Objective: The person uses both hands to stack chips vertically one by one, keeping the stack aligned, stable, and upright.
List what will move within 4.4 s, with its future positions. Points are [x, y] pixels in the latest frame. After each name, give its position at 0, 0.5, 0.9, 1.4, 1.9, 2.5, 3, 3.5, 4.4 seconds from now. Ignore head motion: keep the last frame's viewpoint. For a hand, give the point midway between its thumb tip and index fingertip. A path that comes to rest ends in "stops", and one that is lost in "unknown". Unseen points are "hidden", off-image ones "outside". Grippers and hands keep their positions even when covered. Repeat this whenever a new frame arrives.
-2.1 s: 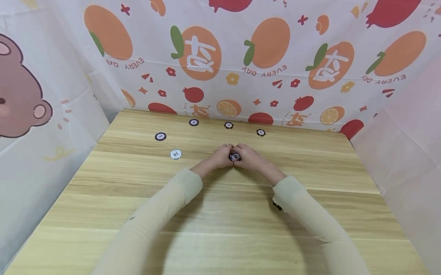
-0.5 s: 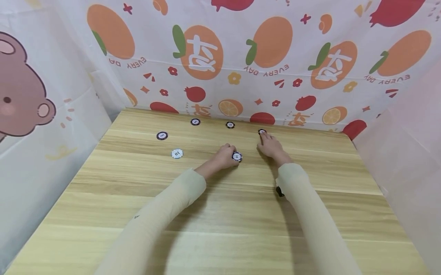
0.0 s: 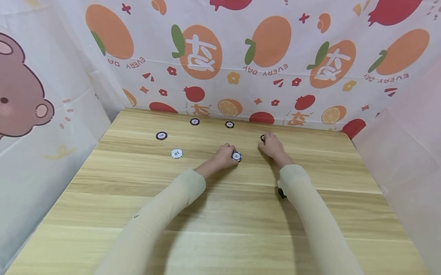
black poker chip: [263, 137] [261, 139] [261, 141] [260, 143] [255, 144] [244, 149] [241, 152] [238, 154] [236, 156]
right hand: [251, 139] [249, 139] [249, 141] [245, 145] [240, 147] [227, 151] [224, 154] [222, 156] [221, 157]

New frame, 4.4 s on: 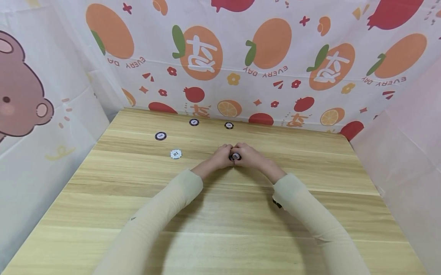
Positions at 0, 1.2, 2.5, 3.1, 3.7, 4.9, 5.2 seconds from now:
left hand: [224, 157] [222, 160] [219, 160] [215, 158] [188, 147] [167, 155] [167, 154]

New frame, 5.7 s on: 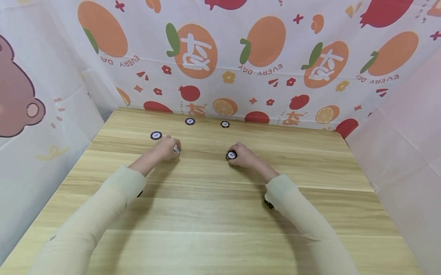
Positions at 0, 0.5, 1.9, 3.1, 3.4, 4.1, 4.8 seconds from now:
white poker chip: [176, 150] [184, 150] [212, 151] [227, 153] [230, 154] stops
left hand: [166, 153] [173, 152] [201, 154] [218, 155] [219, 157] stops

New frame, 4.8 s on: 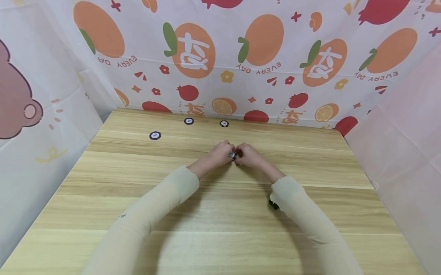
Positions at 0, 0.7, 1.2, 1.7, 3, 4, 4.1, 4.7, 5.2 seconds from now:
left hand: [222, 155] [211, 157] [213, 156] [214, 155] [211, 158] [144, 133] [143, 134] [148, 137] [150, 137]

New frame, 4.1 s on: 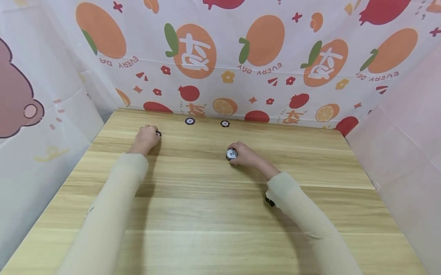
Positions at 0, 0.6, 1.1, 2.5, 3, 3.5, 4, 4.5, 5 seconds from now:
purple poker chip: [158, 134] [159, 135] [163, 134] [178, 138] [182, 140] [189, 143] [197, 144] [206, 147] [212, 148]
left hand: [145, 134] [149, 137] [152, 137] [167, 141] [172, 143] [177, 145] [186, 147] [196, 149] [202, 151]

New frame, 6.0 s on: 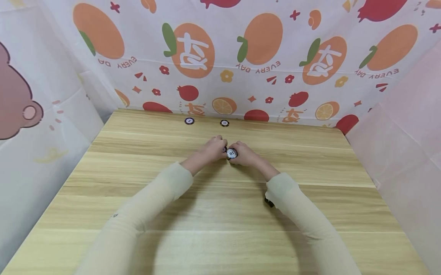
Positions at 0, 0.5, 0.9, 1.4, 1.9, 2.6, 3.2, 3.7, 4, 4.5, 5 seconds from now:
purple poker chip: [225, 150] [231, 151] stops

